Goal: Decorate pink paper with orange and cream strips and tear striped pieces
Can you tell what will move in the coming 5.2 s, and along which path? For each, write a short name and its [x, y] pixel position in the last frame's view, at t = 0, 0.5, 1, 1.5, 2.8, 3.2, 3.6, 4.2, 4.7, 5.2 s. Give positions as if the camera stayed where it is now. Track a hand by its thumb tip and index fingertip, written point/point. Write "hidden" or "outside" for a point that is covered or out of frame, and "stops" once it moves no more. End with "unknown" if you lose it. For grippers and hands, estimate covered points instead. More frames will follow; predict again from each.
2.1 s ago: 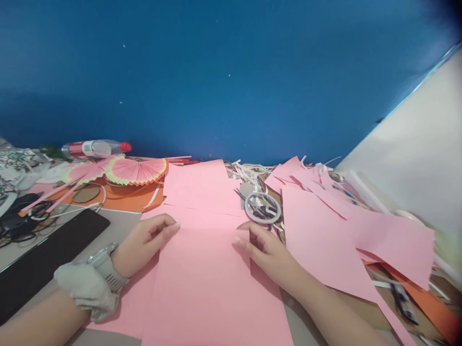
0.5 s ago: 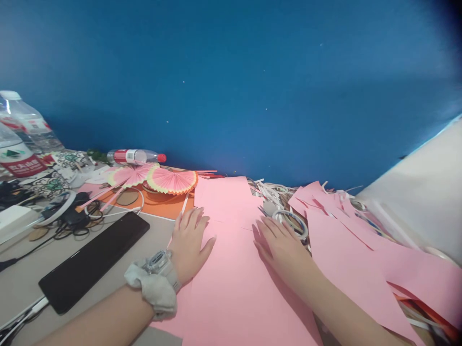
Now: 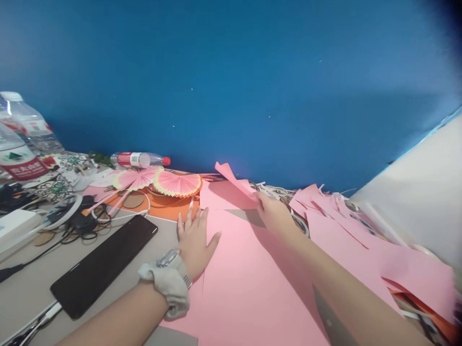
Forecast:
large pink paper sheet: [242, 288] [242, 288] [242, 288] [242, 288] [242, 288] [242, 288] [242, 288] [242, 288] [238, 283] [242, 299]
pink paper offcut with tail: [232, 188] [228, 195] [229, 186] [256, 183] [339, 243] stops
small pink paper rectangle: hidden hidden hidden hidden hidden hidden [229, 191] [230, 201] stops
left hand: [218, 230]/[209, 209] [209, 221]/[204, 208] [209, 221]/[204, 206] [211, 222]/[208, 208] [214, 223]/[210, 212] [215, 223]/[212, 212] [211, 219]/[208, 210] [212, 218]/[210, 211] [205, 215]/[207, 209] [240, 254]/[233, 257]
right hand: [260, 202]/[254, 198] [244, 209]/[240, 203] [250, 191]/[247, 190] [283, 183]/[273, 183] [358, 231]/[356, 231] unknown

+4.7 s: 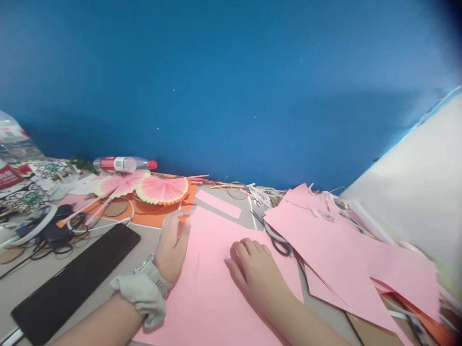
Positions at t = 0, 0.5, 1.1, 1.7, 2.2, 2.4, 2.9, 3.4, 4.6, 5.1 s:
large pink paper sheet: [225, 291] [225, 309] [225, 288] [223, 297] [225, 298] [220, 295] [222, 291] [227, 290] [229, 300] [229, 300]
left hand: [188, 221]/[191, 215] [224, 261]/[217, 265] [202, 227]/[202, 235] [207, 238]/[206, 232] [211, 247]/[211, 236] [209, 242]/[210, 230] [208, 241]/[211, 227] [206, 240]/[212, 241] [197, 232]/[196, 224] [197, 229]/[191, 214]
right hand: [233, 258]/[234, 258] [234, 258]/[239, 269] [265, 230]/[264, 238] [241, 248]/[236, 240] [245, 245]/[240, 236] [241, 250]/[239, 245] [247, 242]/[245, 246] [251, 241]/[245, 245] [251, 244]/[246, 245] [221, 230]/[215, 230]

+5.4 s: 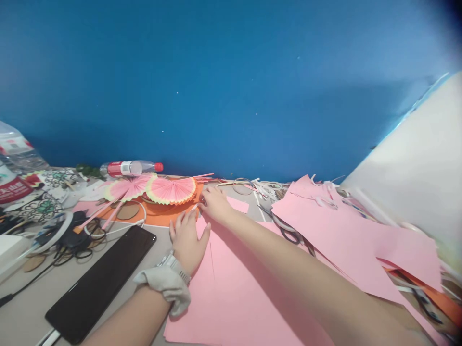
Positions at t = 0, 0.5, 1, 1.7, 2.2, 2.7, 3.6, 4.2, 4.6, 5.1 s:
thin orange paper strip: [199, 205] [215, 215] [227, 228] [237, 221] [240, 247] stops
left hand: [206, 224]/[198, 211] [207, 222]/[201, 212] [216, 224]/[216, 228] [224, 232]/[226, 217] [236, 255]/[237, 226] [236, 247]/[239, 251] stops
right hand: [198, 201]/[201, 196] [235, 221]/[234, 223] [253, 236]/[251, 238] [247, 248]/[250, 216] [249, 245]/[243, 232] [251, 241]/[250, 244] [248, 245]/[245, 244] [245, 245]/[245, 243] [247, 245]/[244, 243] [247, 251]/[243, 248]

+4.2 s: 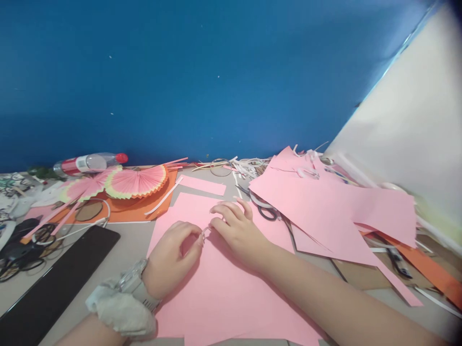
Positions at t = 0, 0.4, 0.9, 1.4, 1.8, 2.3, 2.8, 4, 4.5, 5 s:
white tape backing strip: hidden hidden hidden hidden hidden hidden hidden [198, 205] [228, 184] hidden
right hand: [212, 231]/[213, 228] [214, 230]/[212, 229] [211, 237]/[209, 235] [211, 239]/[209, 239] [215, 237]/[210, 236] [215, 239]/[210, 240] [215, 240]/[210, 241] [227, 214]/[224, 218] [255, 176]/[249, 184] [252, 195]/[248, 169]

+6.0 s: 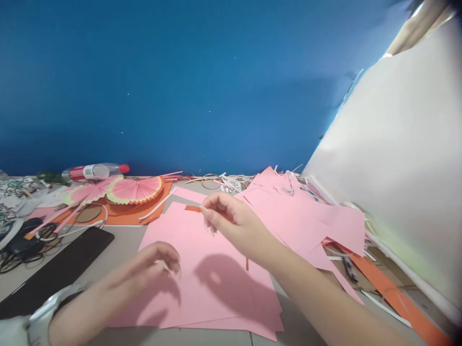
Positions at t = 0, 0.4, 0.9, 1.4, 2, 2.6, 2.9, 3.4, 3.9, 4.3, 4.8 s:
large pink paper sheet: [211, 269] [226, 286] [237, 297] [236, 310] stops
thin orange paper strip: [195, 209] [188, 247] [189, 273] stops
left hand: [162, 262]/[177, 258] [196, 331]/[201, 284] [213, 330]/[225, 311] [212, 322]/[219, 305] [211, 316]/[217, 308] [211, 316]/[218, 308] [210, 315]/[217, 308] [210, 318]/[218, 309] [210, 314]/[217, 308] [211, 318]/[218, 309] [210, 319]/[218, 310]
right hand: [207, 212]/[204, 215] [192, 243]/[200, 246] [192, 267]/[200, 270] [191, 267]/[200, 274] [190, 264]/[202, 270] [193, 265]/[201, 271] stops

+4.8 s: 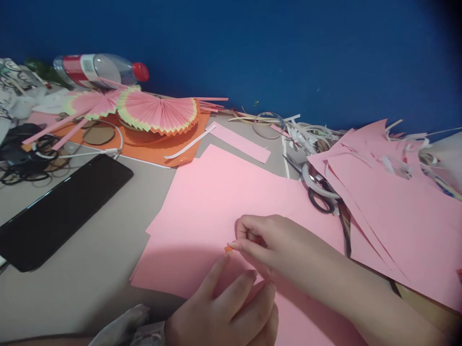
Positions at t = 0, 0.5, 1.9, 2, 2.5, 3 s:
thin orange paper strip: [228, 248] [228, 248] [232, 253] [235, 255] [232, 253] [238, 257]
left hand: [263, 319]/[271, 305] [264, 318]/[272, 304] [234, 308]/[222, 305] [218, 316]/[207, 311] [211, 298]/[225, 259] [222, 288]/[223, 265]
right hand: [241, 239]/[252, 250] [239, 239]/[251, 250] [241, 245]/[252, 255] [242, 247]/[255, 259] [243, 249]/[257, 259] [245, 251]/[259, 260]

